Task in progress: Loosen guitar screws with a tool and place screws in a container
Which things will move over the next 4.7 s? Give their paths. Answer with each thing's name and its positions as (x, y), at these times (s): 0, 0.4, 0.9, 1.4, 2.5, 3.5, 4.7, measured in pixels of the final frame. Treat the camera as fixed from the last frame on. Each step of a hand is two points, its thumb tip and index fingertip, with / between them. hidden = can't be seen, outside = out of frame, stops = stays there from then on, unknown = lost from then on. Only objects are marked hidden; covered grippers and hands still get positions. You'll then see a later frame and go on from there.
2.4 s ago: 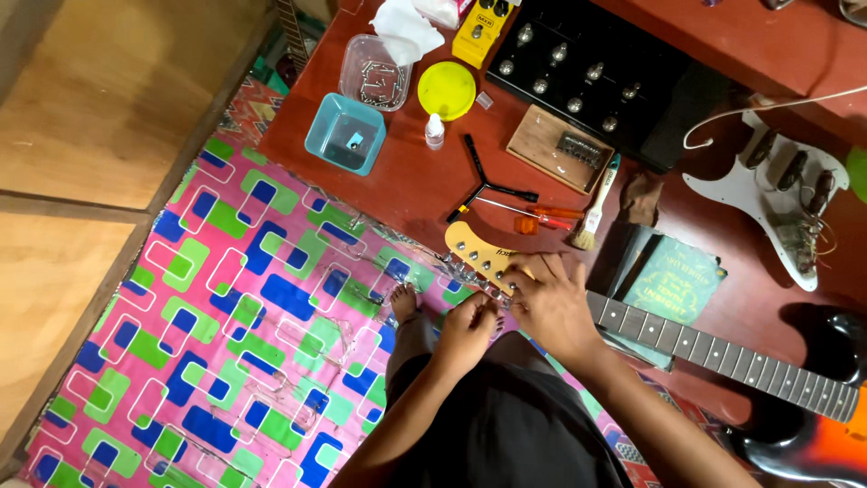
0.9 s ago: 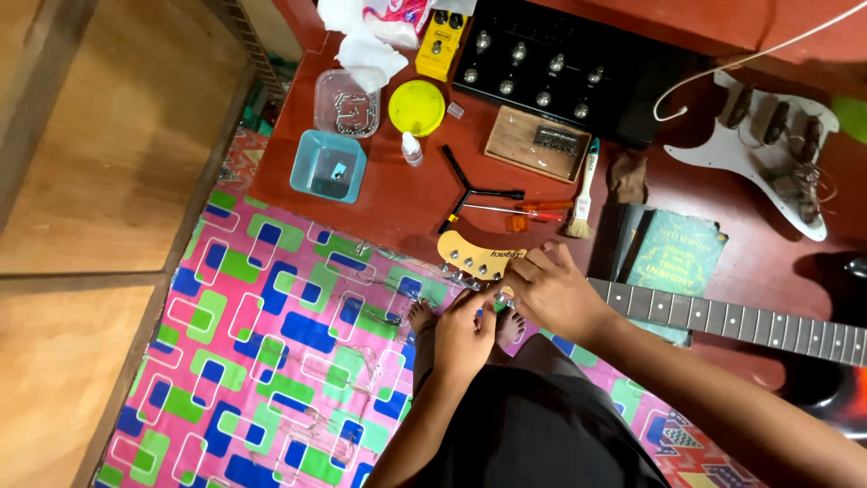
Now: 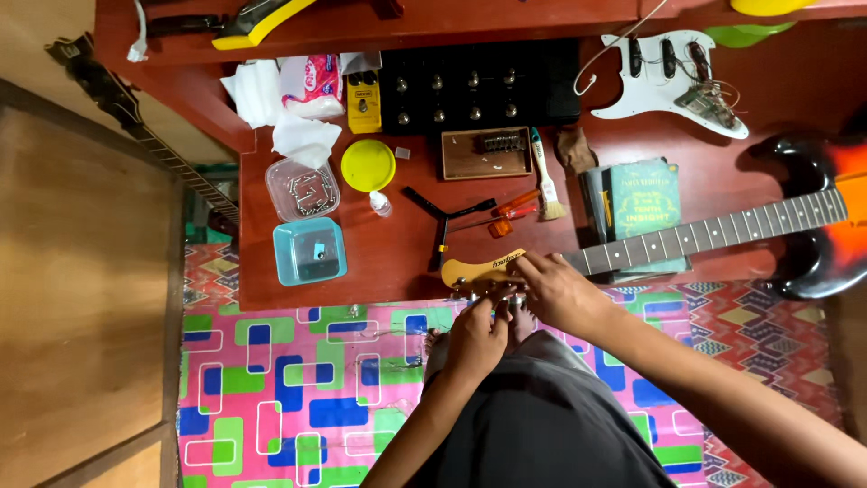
left hand: (500, 308)/(500, 316) (500, 310)/(510, 293) (497, 307)/(508, 295) (494, 315)/(498, 318) (516, 300)/(517, 291) (519, 307)/(511, 301) (270, 266)/(277, 271)
right hand: (533, 300)/(519, 277) (520, 294)/(536, 291) (521, 293)/(527, 287) (524, 297)/(523, 292) (523, 297)/(523, 293) (519, 305)/(514, 297) (315, 252)/(304, 247)

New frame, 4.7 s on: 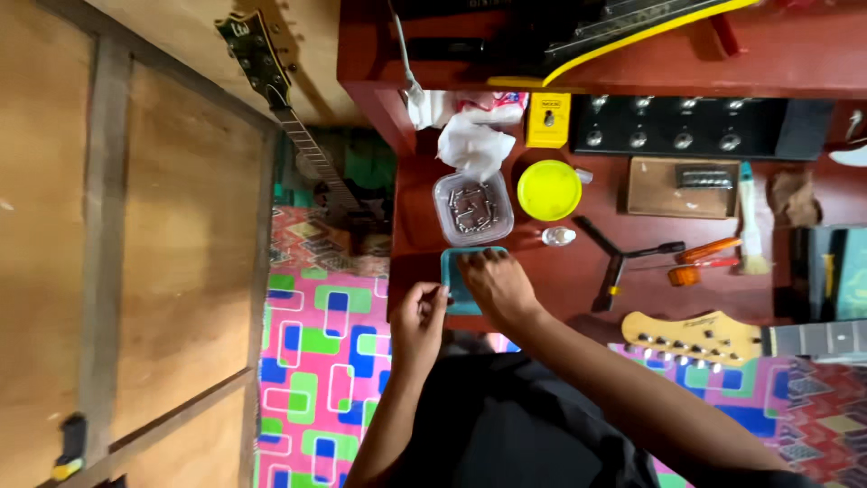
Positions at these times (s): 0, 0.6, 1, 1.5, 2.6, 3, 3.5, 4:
black Y-shaped socket wrench: (620, 255) (620, 255) (641, 257) (727, 338) (757, 368) (722, 361) (740, 368) (718, 323)
left hand: (443, 291)/(445, 293) (583, 321)/(581, 309) (610, 304)/(610, 291) (715, 352)/(731, 317) (845, 455)/(845, 433) (824, 434)/(850, 437) (703, 361)/(742, 313) (739, 382)/(660, 330)
right hand: (477, 273)/(465, 265) (602, 258)/(628, 229) (636, 263)/(646, 248) (743, 366)/(754, 358) (674, 329)/(678, 307) (787, 436)/(784, 400) (767, 366)/(747, 376) (703, 337)/(722, 341)

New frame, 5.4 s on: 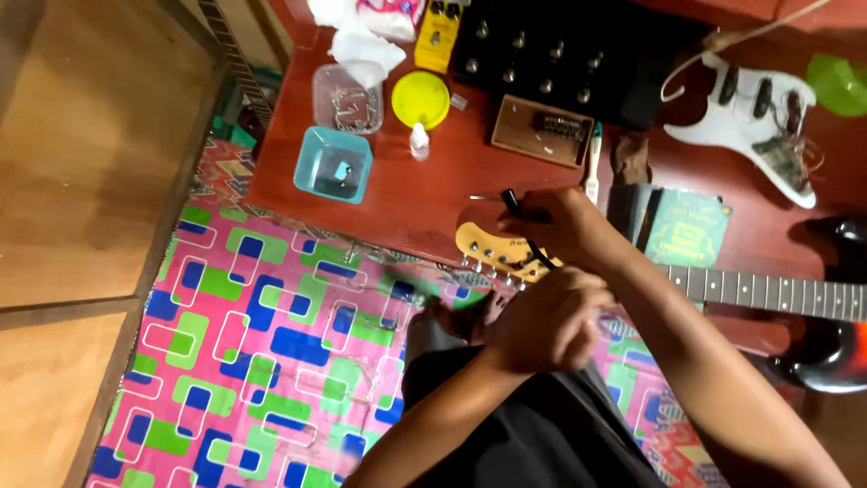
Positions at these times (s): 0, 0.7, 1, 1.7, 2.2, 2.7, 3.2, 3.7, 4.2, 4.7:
black Y-shaped socket wrench: (534, 247) (544, 257) (507, 231) (528, 250) (498, 187) (508, 167) stops
left hand: (589, 317)/(613, 304) (535, 278)/(522, 218) (522, 276)/(519, 288) (536, 260)/(523, 260) (513, 216)/(504, 203) (499, 200)/(501, 180) (494, 197)/(498, 187) (495, 192)/(498, 177) (486, 228)/(484, 218) (501, 275)/(493, 278)
right hand: (503, 226)/(517, 228) (546, 219)/(561, 228) (504, 229)/(522, 241) (541, 281)/(546, 265) (509, 271)/(514, 264) (512, 281)/(514, 262) (516, 276)/(528, 254) (513, 277)/(523, 263) (515, 280)/(516, 259) (509, 282)/(526, 250)

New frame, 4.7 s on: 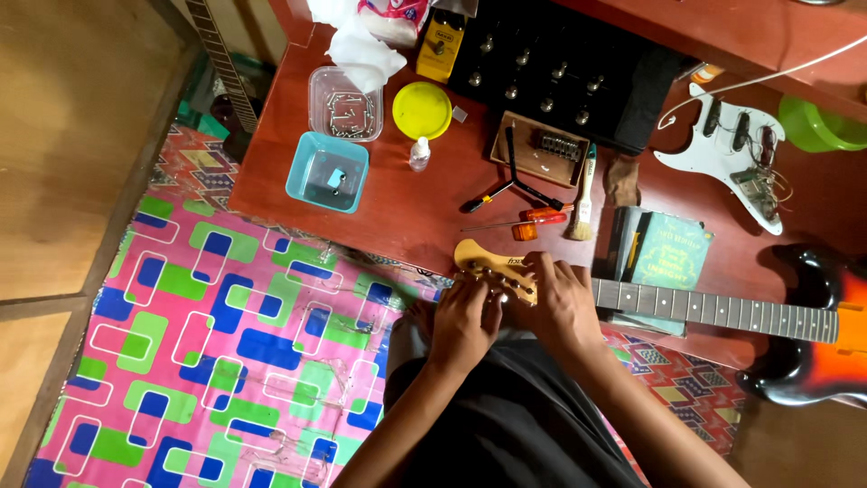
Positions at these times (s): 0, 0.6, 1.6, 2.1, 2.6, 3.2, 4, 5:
small metal tuner nut: hidden hidden hidden hidden hidden (510, 296) (365, 204) (288, 188)
left hand: (504, 292)/(495, 294) (496, 288)/(494, 282) (491, 291)/(493, 279) (495, 289)/(504, 283) (507, 291)/(511, 289) (513, 281)/(513, 270) (350, 197)/(361, 193) (285, 195)/(296, 186)
right hand: (508, 297)/(526, 265) (513, 292)/(523, 268) (514, 291)/(526, 267) (512, 292)/(511, 283) (518, 299)/(522, 280) (518, 295)/(523, 277) (377, 216)/(410, 194) (295, 215)/(288, 180)

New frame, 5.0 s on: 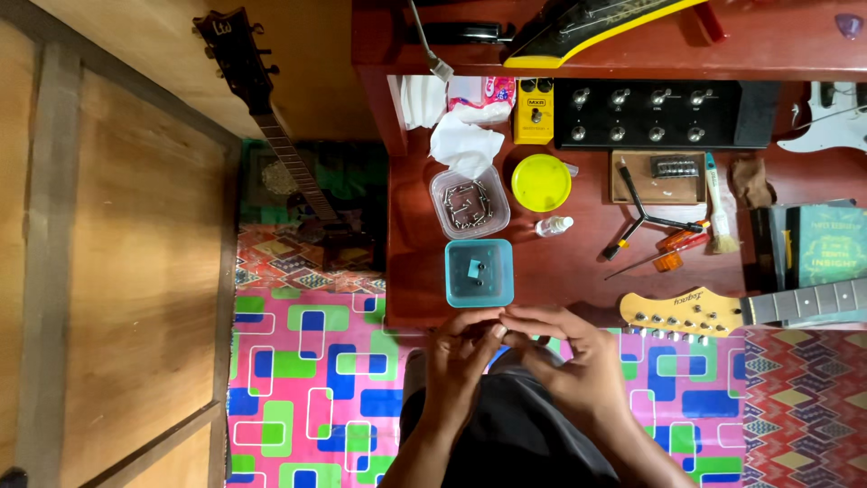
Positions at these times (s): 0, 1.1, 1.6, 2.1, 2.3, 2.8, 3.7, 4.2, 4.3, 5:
black Y-shaped socket wrench: (642, 217) (642, 217) (642, 217) (644, 214) (654, 216) (781, 284) (769, 353) (769, 333) (742, 320) (738, 340)
left hand: (499, 329)/(500, 316) (450, 317)/(454, 313) (609, 320)/(608, 314) (611, 270)/(610, 259) (625, 264)/(624, 250) (695, 338)/(703, 319) (709, 297)/(715, 343) (810, 409)/(819, 404) (803, 389)/(791, 378) (684, 295)/(696, 251)
right hand: (516, 346)/(506, 319) (566, 274)/(565, 264) (694, 252)/(703, 226) (630, 220)/(646, 194) (641, 222)/(649, 216) (769, 309)/(774, 310) (772, 339)/(746, 333) (706, 271)/(760, 294) (717, 294)/(724, 300) (778, 351)/(735, 337)

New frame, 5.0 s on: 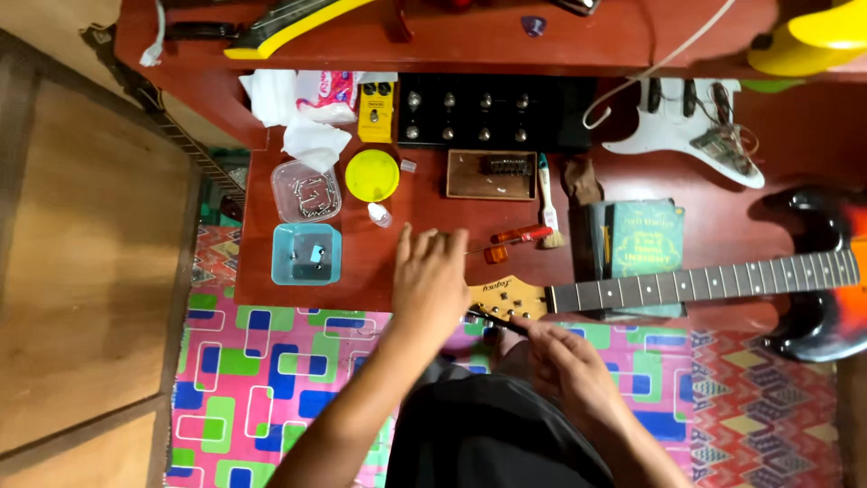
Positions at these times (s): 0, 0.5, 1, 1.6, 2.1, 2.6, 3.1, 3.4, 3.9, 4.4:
black Y-shaped socket wrench: (499, 321) (474, 270) (476, 308) (483, 309) (489, 310) (478, 292) (466, 274) (446, 316) (451, 231) (469, 228)
left hand: (455, 278)/(459, 236) (510, 317)/(491, 278) (415, 256)/(444, 279) (486, 246)/(479, 213) (446, 312)/(443, 272) (453, 237)/(445, 205) (495, 335)/(488, 294) (475, 306)/(479, 315) (452, 249)/(455, 233) (462, 244)/(465, 234)
right hand: (535, 333)/(512, 322) (469, 282)/(477, 281) (503, 324)/(508, 312) (487, 296)/(481, 291) (525, 299)/(526, 301) (478, 307)/(477, 294) (467, 291)/(466, 279) (458, 316)/(445, 310) (474, 314)/(484, 310) (481, 321)/(487, 303)

